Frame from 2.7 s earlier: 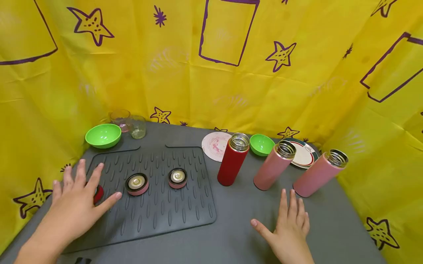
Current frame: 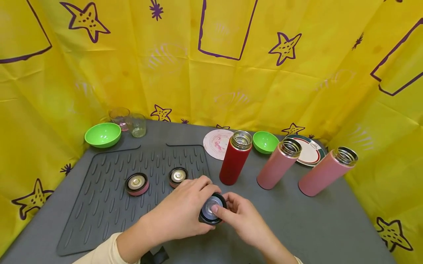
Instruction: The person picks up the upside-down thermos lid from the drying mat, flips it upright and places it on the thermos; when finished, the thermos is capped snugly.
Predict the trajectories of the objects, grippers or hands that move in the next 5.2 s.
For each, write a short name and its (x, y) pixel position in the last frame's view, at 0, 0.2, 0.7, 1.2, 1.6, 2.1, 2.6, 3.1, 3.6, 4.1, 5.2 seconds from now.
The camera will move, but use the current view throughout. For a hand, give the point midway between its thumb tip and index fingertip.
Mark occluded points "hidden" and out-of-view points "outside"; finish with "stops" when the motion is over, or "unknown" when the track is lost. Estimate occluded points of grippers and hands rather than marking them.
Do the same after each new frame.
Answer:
red thermos lid: (213, 208) (217, 201) (216, 193) (211, 185) (206, 179) (204, 177) (208, 174) (244, 167) (256, 173) stops
red thermos bottle: (235, 159) (235, 159) (235, 159) (235, 159) (235, 157) (235, 160) (241, 179) (242, 201) (240, 204) stops
left hand: (215, 213) (217, 205) (218, 196) (212, 188) (205, 182) (204, 179) (208, 176) (244, 170) (258, 177) stops
right hand: (211, 208) (217, 201) (224, 196) (238, 178) (230, 171) (226, 176) (231, 196) (231, 213) stops

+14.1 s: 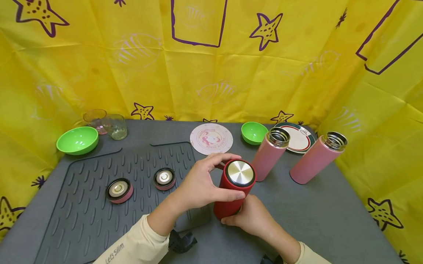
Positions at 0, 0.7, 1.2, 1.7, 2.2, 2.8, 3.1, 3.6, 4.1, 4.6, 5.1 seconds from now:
red thermos bottle: (228, 207) (230, 209) (227, 206) (230, 209) (227, 207) (229, 209) (228, 209) (228, 206) (229, 211) (229, 208) (229, 196)
left hand: (240, 178) (242, 179) (241, 179) (241, 178) (240, 177) (242, 178) (242, 177) (242, 178) (243, 176) (243, 177) (205, 169)

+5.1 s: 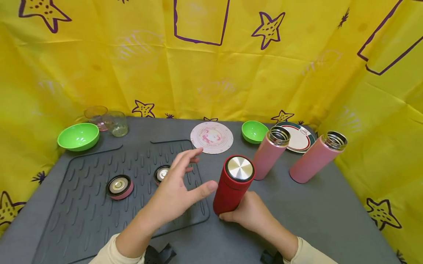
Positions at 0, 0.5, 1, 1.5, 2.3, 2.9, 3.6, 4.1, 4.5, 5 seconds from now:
red thermos lid: (239, 171) (233, 143) (227, 127) stops
red thermos bottle: (229, 194) (219, 165) (214, 149) stops
pink thermos lid: (120, 187) (118, 186) (117, 186) (118, 185) (126, 183) (183, 198) (201, 201) (201, 192) stops
left hand: (207, 167) (136, 179) (111, 181) (111, 184) (124, 184) (183, 202) (202, 206) (197, 190) (198, 192) (203, 198)
right hand: (222, 210) (218, 185) (214, 169) (229, 175) (227, 202) (200, 203) (200, 203) (203, 196) (204, 194) (225, 187)

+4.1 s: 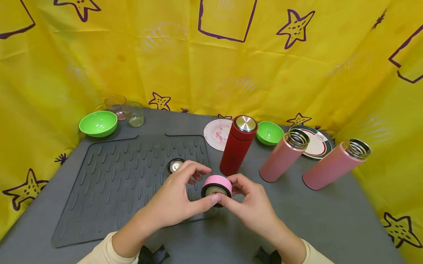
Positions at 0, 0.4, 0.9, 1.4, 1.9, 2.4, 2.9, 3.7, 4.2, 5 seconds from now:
pink thermos lid: (217, 189) (218, 190) (215, 190) (208, 183) (207, 180) (208, 177) (212, 176) (272, 178) stops
pink thermos bottle: (283, 156) (283, 156) (283, 156) (283, 156) (284, 157) (281, 168) (268, 198) (257, 214) (253, 212) (253, 213)
left hand: (212, 187) (212, 189) (218, 195) (211, 188) (210, 184) (210, 182) (215, 181) (277, 184) (274, 185) (273, 184)
right hand: (217, 194) (219, 192) (241, 186) (281, 173) (272, 167) (265, 182) (250, 214) (242, 215) stops

